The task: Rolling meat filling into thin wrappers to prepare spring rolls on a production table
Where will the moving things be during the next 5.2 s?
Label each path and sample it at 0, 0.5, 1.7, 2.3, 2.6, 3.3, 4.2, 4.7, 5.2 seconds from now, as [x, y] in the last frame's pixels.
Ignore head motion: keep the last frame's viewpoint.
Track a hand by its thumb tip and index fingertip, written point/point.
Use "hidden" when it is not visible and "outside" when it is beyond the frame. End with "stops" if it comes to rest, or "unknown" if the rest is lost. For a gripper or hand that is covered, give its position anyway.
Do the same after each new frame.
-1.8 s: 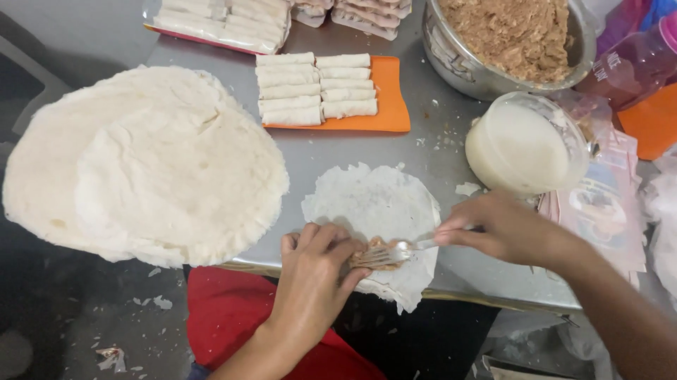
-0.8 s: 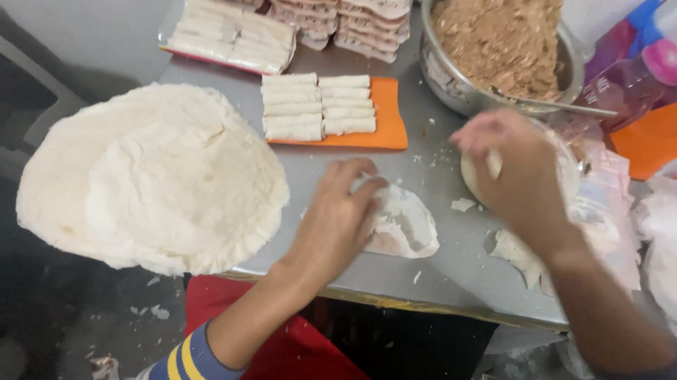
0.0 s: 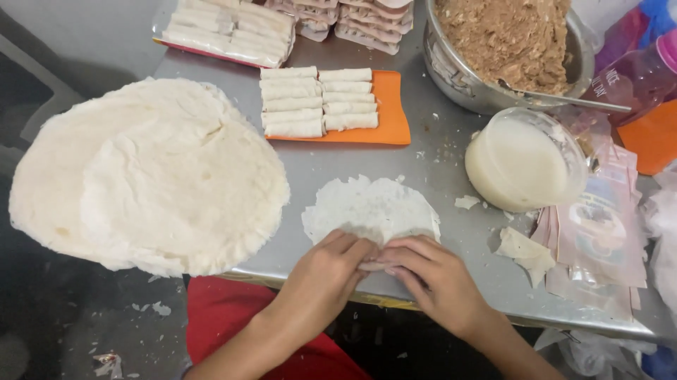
thin white spring roll wrapper: [372, 224] [367, 221] [368, 215] [367, 210] [377, 205] [369, 205] [381, 188] [393, 190] [399, 177]
batch of rolled spring rolls: [319, 101] [319, 101] [319, 101] [319, 101] [319, 101] [319, 101] [319, 101] [319, 101] [328, 114]
left hand: [359, 273]/[372, 261] [339, 244]/[338, 250] [360, 250]/[371, 238] [360, 231]/[362, 222] [357, 196]/[364, 189] [357, 214]/[359, 195] [363, 191]/[373, 175] [382, 193]/[386, 183] [347, 102]/[331, 81]
right hand: [391, 268]/[377, 258] [402, 242]/[396, 240] [374, 256]/[383, 236] [375, 227]/[372, 216] [377, 188]/[369, 194] [378, 215]/[377, 211] [383, 180]/[380, 185] [391, 200]/[384, 180] [400, 182]/[398, 168]

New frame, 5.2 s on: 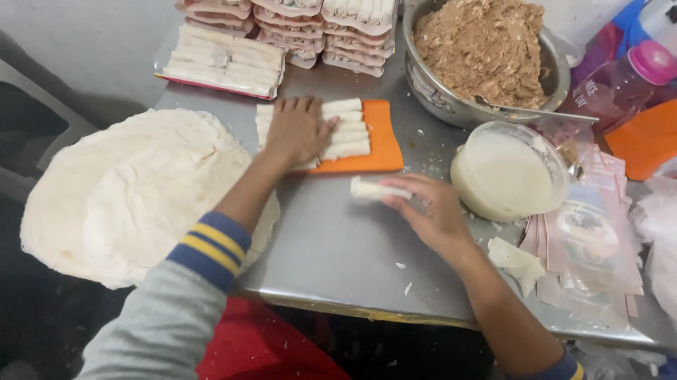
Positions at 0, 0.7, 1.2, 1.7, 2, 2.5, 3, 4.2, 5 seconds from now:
thin white spring roll wrapper: [379, 190] [365, 233] [352, 235] [352, 235] [352, 235] hidden hidden hidden hidden
orange plastic tray: [349, 139] [359, 206] [348, 208] [348, 208] [348, 208] [348, 208] [348, 208] [360, 212] [383, 283]
batch of rolled spring rolls: [317, 133] [333, 198] [309, 197] [309, 197] [309, 197] [309, 197] [309, 197] [326, 204] [357, 251]
red printed plastic packaging bag: [587, 234] [587, 234] [587, 234] [587, 234] [552, 237] [429, 247] [364, 253] [129, 159] [294, 149]
left hand: [335, 122]/[321, 102] [354, 213]/[352, 162] [364, 210]/[358, 164] [371, 233]/[362, 166] [368, 230]/[362, 167] [409, 260]/[414, 206] [311, 242]/[317, 218] [175, 149]/[173, 134] [284, 225]/[311, 194]
right hand: [384, 195]/[382, 181] [371, 237]/[372, 230] [381, 175]/[375, 153] [565, 248]/[573, 226] unknown

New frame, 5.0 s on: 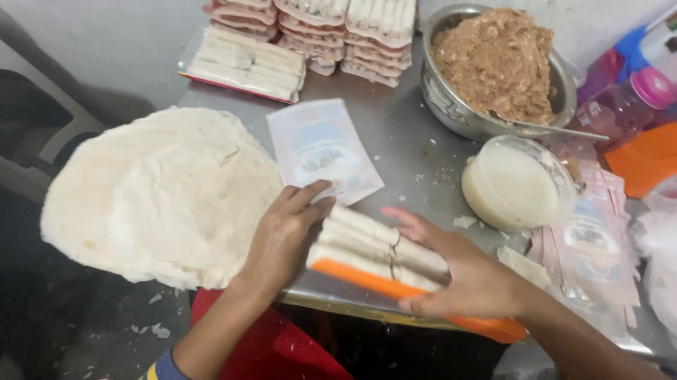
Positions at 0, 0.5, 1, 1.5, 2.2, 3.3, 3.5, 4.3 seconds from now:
orange plastic tray: [407, 283] [445, 255] [396, 263] [400, 255] [398, 235] [392, 284] [399, 294] [386, 288]
batch of rolled spring rolls: [383, 251] [426, 223] [376, 224] [383, 228] [383, 208] [379, 258] [391, 267] [377, 263]
red printed plastic packaging bag: [323, 153] [317, 165] [264, 203] [279, 193] [325, 143] [333, 196] [362, 205] [357, 206]
left hand: [305, 227]/[333, 197] [371, 230]/[395, 194] [350, 250]/[374, 197] [343, 244]/[353, 182] [383, 205]/[394, 177] [328, 207]/[339, 201] [367, 228]/[377, 216] [363, 231]/[365, 209]
right hand: [404, 304]/[384, 207] [423, 272]/[428, 186] [376, 264]/[385, 185] [383, 271]/[392, 184] [382, 254]/[401, 167] [432, 335]/[429, 271] [428, 332]/[417, 308] [421, 317]/[424, 290]

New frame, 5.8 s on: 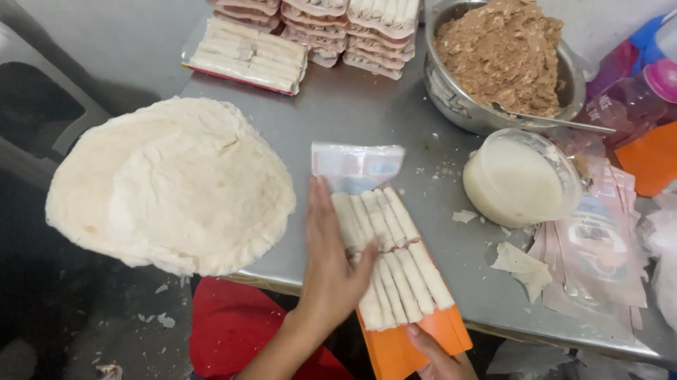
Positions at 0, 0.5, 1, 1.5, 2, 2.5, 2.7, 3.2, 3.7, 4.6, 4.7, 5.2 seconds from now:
orange plastic tray: [397, 287] [404, 282] [437, 249] [542, 145] [447, 134] [380, 127] [359, 124] [366, 10] stops
batch of rolled spring rolls: [389, 255] [396, 244] [402, 238] [449, 191] [366, 171] [244, 49] stops
red printed plastic packaging bag: [365, 206] [386, 221] [398, 232] [449, 189] [368, 166] [241, 49] stops
thin white spring roll wrapper: hidden hidden hidden hidden hidden hidden hidden [204, 190] [358, 202] [384, 220] [365, 217] [371, 218]
left hand: [372, 240]/[343, 185] [423, 290]/[425, 284] [443, 339]/[429, 335] [396, 226]/[387, 139] [379, 129]/[365, 126] [207, 36]/[176, 25] [188, 22]/outside [167, 173]/[145, 151] [366, 254]/[397, 222] [352, 256]/[347, 213] [325, 245]/[338, 243] [349, 257]/[351, 251]

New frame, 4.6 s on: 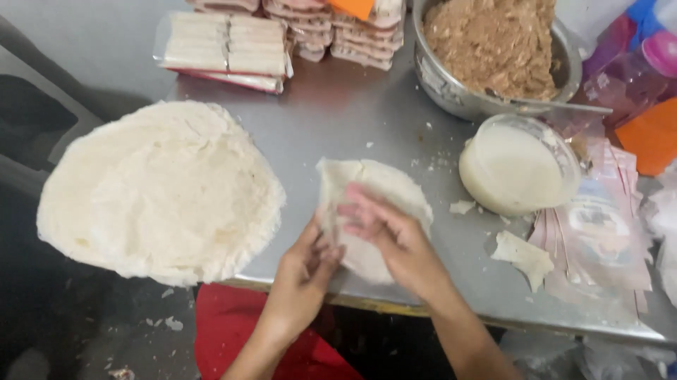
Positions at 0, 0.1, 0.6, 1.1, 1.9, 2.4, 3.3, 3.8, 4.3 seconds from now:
metal fork: [552, 103] [552, 103] [552, 103] [552, 103] [552, 103] [552, 103] [552, 103] [531, 67] hidden
thin white spring roll wrapper: [374, 216] [356, 213] [363, 215] [369, 239] [403, 192] [373, 211] [365, 244] stops
left hand: [344, 254]/[337, 211] [317, 244]/[330, 241] [340, 255]/[343, 249] [286, 217]/[275, 213] [310, 194]/[343, 170] [367, 245]/[389, 231] [380, 314]/[413, 282] [393, 316]/[414, 286] [410, 312]/[411, 281]
right hand: [366, 216]/[347, 190] [346, 234]/[331, 220] [394, 227]/[380, 220] [443, 225]/[457, 203] [478, 184]/[466, 168] [511, 179]/[493, 167] [384, 182]/[366, 166] [542, 68]/[567, 81] outside

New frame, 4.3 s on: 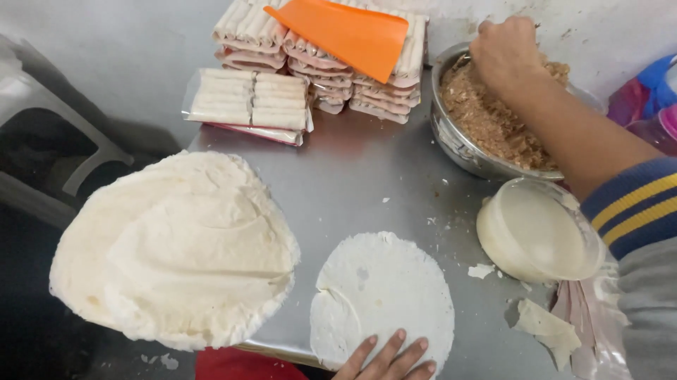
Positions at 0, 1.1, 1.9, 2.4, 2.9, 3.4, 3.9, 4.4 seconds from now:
metal fork: hidden [485, 120] [427, 345] [423, 339] [545, 148] [565, 183] stops
thin white spring roll wrapper: [382, 306] [382, 306] [382, 306] [382, 306] [383, 310] [380, 287] [378, 282] [373, 282]
left hand: outside/[432, 357] [458, 180]/[478, 146] [377, 364]/[371, 326] [379, 362]/[372, 322] [358, 350]/[361, 350] [362, 340]/[373, 331] [341, 329]/[348, 323] [361, 351]/[373, 327]
right hand: [483, 66]/[497, 66] [499, 111]/[496, 133] [463, 334]/[461, 335] [445, 332]/[442, 326] [568, 154]/[559, 150] [392, 339]/[388, 326] [409, 325]/[404, 317] [401, 337]/[379, 343]

